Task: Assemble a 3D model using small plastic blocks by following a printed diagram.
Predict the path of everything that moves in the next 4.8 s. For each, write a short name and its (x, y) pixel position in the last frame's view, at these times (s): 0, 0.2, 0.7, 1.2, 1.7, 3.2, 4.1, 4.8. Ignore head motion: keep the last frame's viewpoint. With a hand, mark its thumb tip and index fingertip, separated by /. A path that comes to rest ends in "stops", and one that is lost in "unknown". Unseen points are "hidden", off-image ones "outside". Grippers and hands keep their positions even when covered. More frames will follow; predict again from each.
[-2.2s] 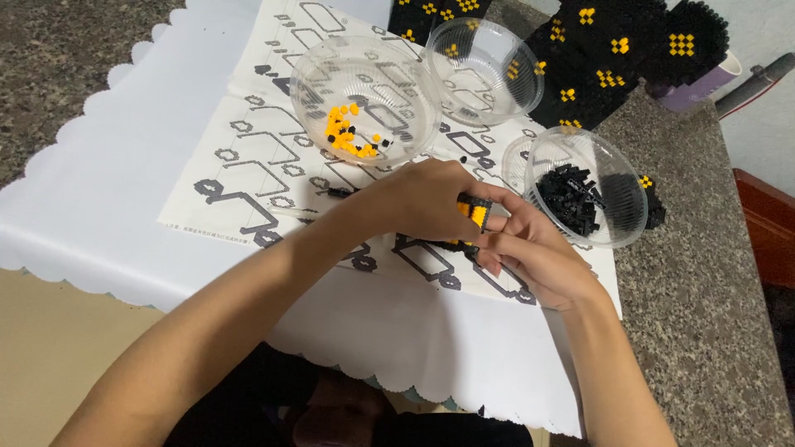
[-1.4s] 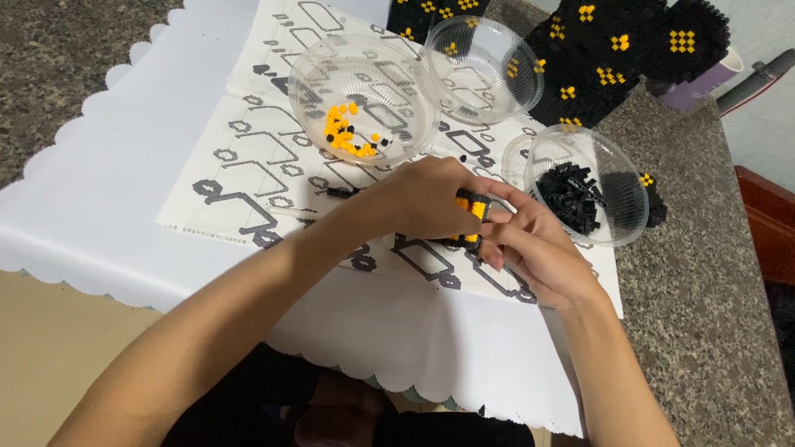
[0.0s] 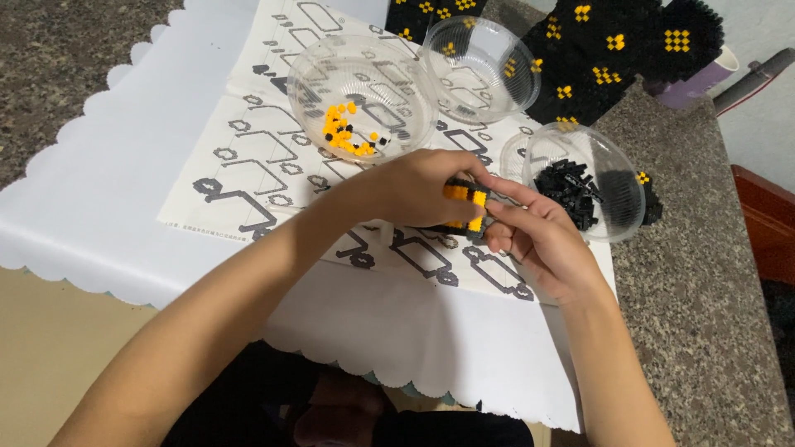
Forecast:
black and yellow block model: (461, 209) (464, 199) (484, 172) (491, 166) (497, 169) (522, 150) stops
left hand: (468, 215)/(487, 187) (445, 243)/(488, 169) (464, 194)/(511, 127) (486, 167)/(488, 166) (482, 203)/(486, 181) (521, 179)/(551, 149) (527, 179)/(539, 163) (522, 178)/(545, 154)
right hand: (496, 210)/(483, 182) (498, 207)/(487, 169) (500, 201)/(515, 161) (505, 198)/(527, 162) (513, 193)/(527, 165) (544, 189)/(565, 148) (542, 187)/(561, 152) (550, 183)/(561, 156)

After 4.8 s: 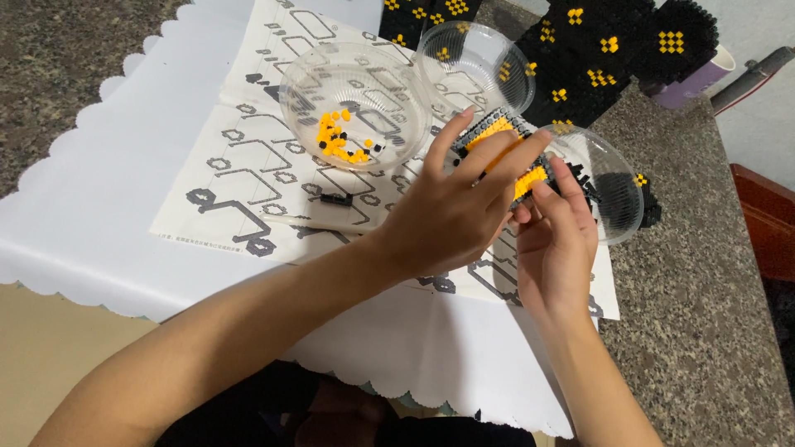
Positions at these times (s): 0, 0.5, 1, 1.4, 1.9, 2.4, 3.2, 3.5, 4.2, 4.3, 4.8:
black and yellow block model: (509, 156) (505, 159) (506, 164) (506, 164) (502, 146) (473, 201) (475, 202) (472, 205) (466, 209) (464, 212) (482, 207)
left hand: (510, 185)/(533, 161) (508, 187)/(505, 195) (518, 189)/(515, 188) (517, 185)/(513, 191) (482, 184)/(488, 168) (440, 214)/(469, 196) (354, 169)/(367, 154) (349, 164)/(370, 154) (455, 175)/(472, 168) (456, 174)/(469, 169) (470, 180)/(481, 169)
right hand: (541, 188)/(553, 161) (549, 181)/(549, 154) (545, 185)/(558, 158) (543, 186)/(558, 161) (549, 177)/(543, 155) (500, 191)/(512, 177) (467, 227)/(498, 171) (459, 233)/(493, 172) (435, 250)/(484, 162) (434, 249)/(480, 164) (443, 239)/(518, 153)

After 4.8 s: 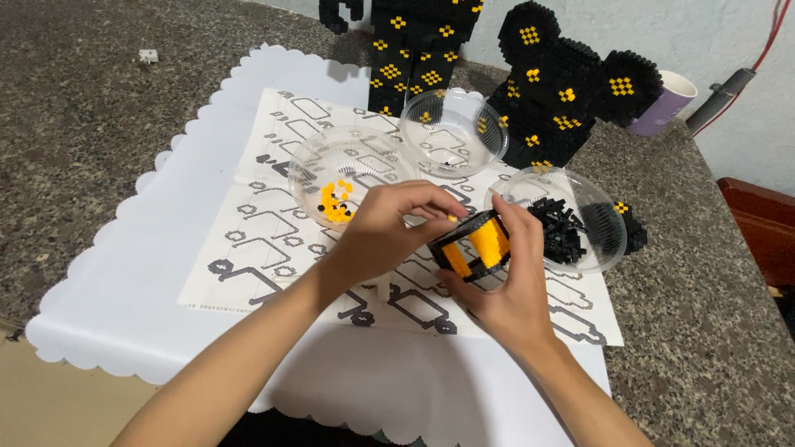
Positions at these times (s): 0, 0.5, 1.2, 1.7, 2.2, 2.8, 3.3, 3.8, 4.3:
black and yellow block model: (472, 245) (477, 250) (455, 241) (450, 238) (449, 238) (467, 233) (470, 234) (474, 231) (476, 227)
left hand: (456, 223)/(464, 212) (470, 235)/(481, 231) (450, 212)/(457, 211) (442, 208)/(448, 210) (440, 209)/(447, 207) (458, 203)/(465, 198) (470, 219)/(475, 212) stops
right hand: (441, 277)/(496, 195) (446, 267)/(503, 202) (464, 258)/(512, 212) (464, 255)/(507, 217) (462, 256)/(457, 242) (486, 237)/(479, 238) (489, 243)/(484, 242) stops

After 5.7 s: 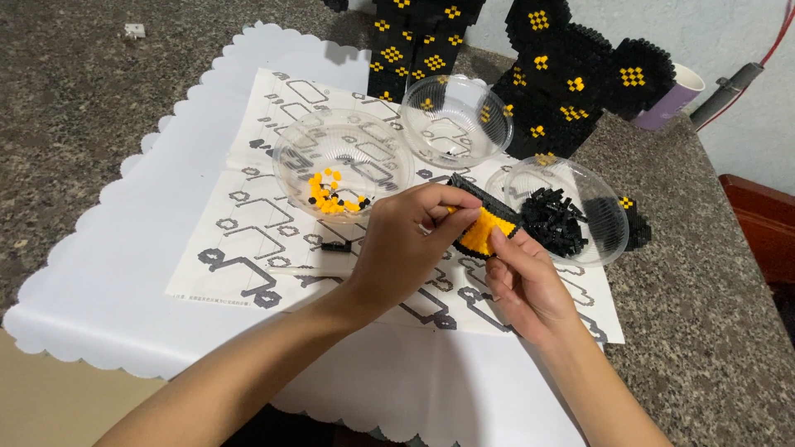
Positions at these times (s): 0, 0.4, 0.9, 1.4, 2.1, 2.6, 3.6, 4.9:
black and yellow block model: (479, 221) (482, 215) (471, 222) (465, 224) (457, 262) (464, 205) (482, 195) (484, 195)
left hand: (476, 206)/(478, 204) (468, 196)/(470, 190) (458, 185)/(465, 181) (441, 180)/(451, 184) (455, 203)/(450, 221) (427, 171)/(436, 190) (481, 219)/(483, 211) (485, 219)/(492, 216)
right hand: (496, 235)/(487, 234) (512, 222)/(493, 223) (507, 223)/(488, 227) (501, 224)/(492, 238) (483, 237)/(480, 252) (493, 226)/(481, 223) (498, 233)/(491, 207) (502, 235)/(496, 211)

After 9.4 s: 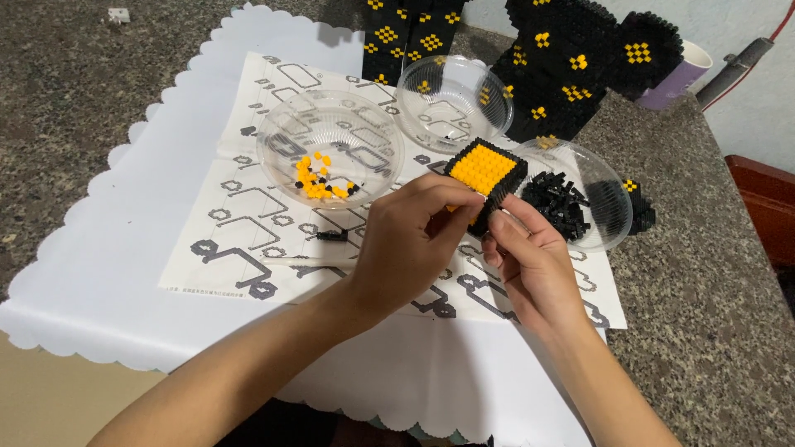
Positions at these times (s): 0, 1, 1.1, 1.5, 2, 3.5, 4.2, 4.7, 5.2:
left hand: (473, 203)/(483, 200) (475, 204)/(482, 198) (474, 207)/(481, 202) (477, 217)/(487, 213) (480, 225)/(488, 217) (481, 226)/(488, 218) (480, 210)/(487, 216) (480, 216)/(488, 219) (477, 214)/(486, 208)

